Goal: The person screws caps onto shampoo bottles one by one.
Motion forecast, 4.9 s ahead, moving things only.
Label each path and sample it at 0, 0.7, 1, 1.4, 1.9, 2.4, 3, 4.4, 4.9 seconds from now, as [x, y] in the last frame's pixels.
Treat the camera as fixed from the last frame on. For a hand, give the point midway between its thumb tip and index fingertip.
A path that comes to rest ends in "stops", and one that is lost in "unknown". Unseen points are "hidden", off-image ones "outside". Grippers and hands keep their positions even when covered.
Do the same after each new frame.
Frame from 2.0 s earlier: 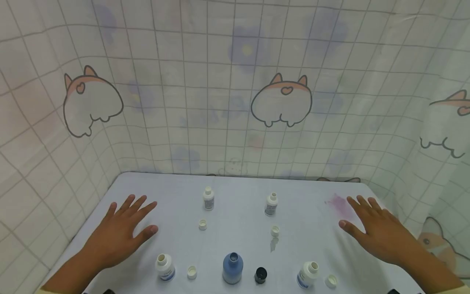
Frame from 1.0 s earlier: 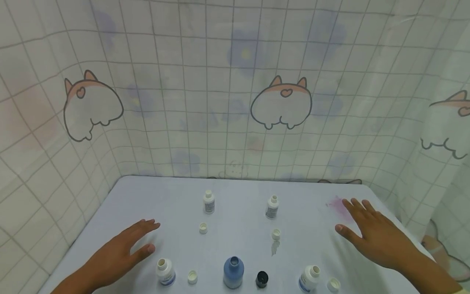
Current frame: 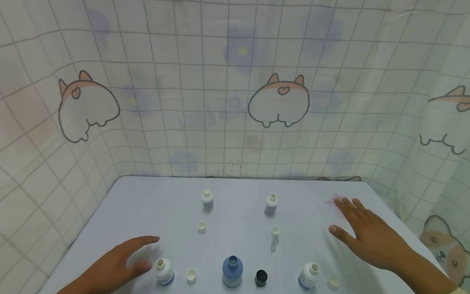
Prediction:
left hand: [159, 247] [165, 261] [166, 263] [168, 263] [169, 262] stops

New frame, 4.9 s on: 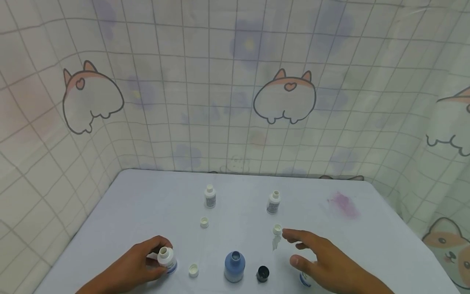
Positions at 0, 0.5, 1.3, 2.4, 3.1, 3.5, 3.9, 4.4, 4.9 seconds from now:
right hand: [284, 240] [277, 247] [263, 260] [242, 274] [227, 288] [218, 282] [210, 293] [204, 290] [196, 284]

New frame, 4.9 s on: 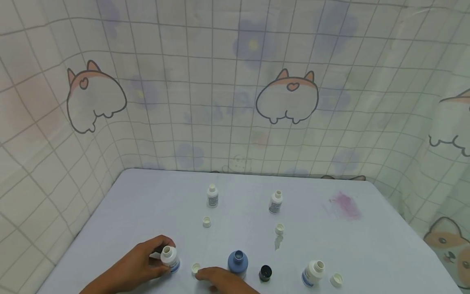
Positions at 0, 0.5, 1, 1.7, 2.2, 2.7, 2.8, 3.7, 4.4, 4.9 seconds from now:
small white bottle cap: [195, 269] [195, 269] [195, 269] [194, 267] [195, 266] [194, 268] [193, 269] [190, 266] [189, 261] [189, 257]
right hand: [199, 283] [194, 271] [193, 268] [195, 261] [195, 262] [192, 264] [191, 265] [187, 262] [188, 257] [188, 254]

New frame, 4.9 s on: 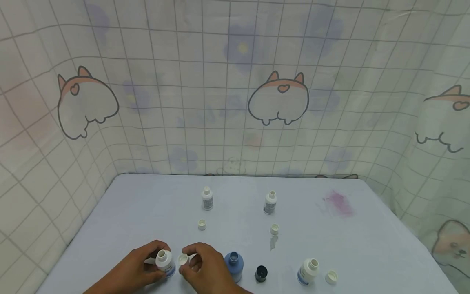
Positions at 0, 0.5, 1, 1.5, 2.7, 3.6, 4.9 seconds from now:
small white bottle cap: [184, 260] [184, 258] [182, 252] [179, 250] [171, 249] [166, 250] [161, 255]
right hand: [183, 257] [182, 253] [178, 248] [177, 242] [174, 245] [166, 247] [161, 250]

